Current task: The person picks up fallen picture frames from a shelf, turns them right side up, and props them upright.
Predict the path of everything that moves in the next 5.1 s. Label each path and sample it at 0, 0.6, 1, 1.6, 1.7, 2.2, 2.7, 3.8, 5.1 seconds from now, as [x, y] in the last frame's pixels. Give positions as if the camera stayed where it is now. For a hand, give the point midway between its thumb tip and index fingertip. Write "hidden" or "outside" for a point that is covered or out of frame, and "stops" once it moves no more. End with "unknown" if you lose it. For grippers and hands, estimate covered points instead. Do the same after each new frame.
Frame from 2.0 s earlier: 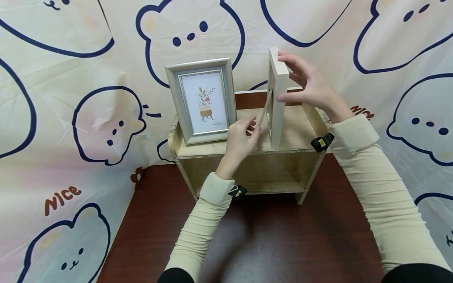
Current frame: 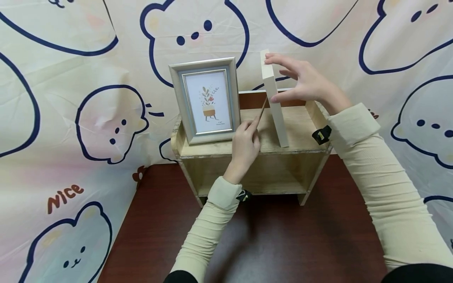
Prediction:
left hand: [253, 123] [252, 122] [252, 121] [259, 124] [260, 123] [265, 124] [265, 121] [272, 121] [265, 118]

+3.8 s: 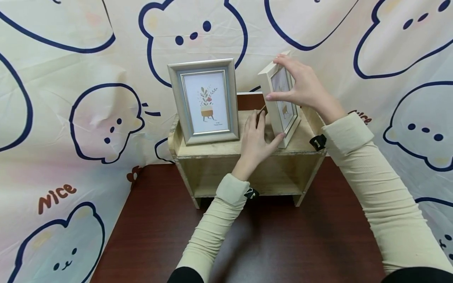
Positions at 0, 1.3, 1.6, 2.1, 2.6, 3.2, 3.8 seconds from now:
left hand: [269, 122] [262, 119] [261, 119] [261, 119] [261, 119] [255, 119] [251, 117]
right hand: [266, 79] [267, 81] [269, 81] [279, 81] [283, 79] [294, 78] [302, 75]

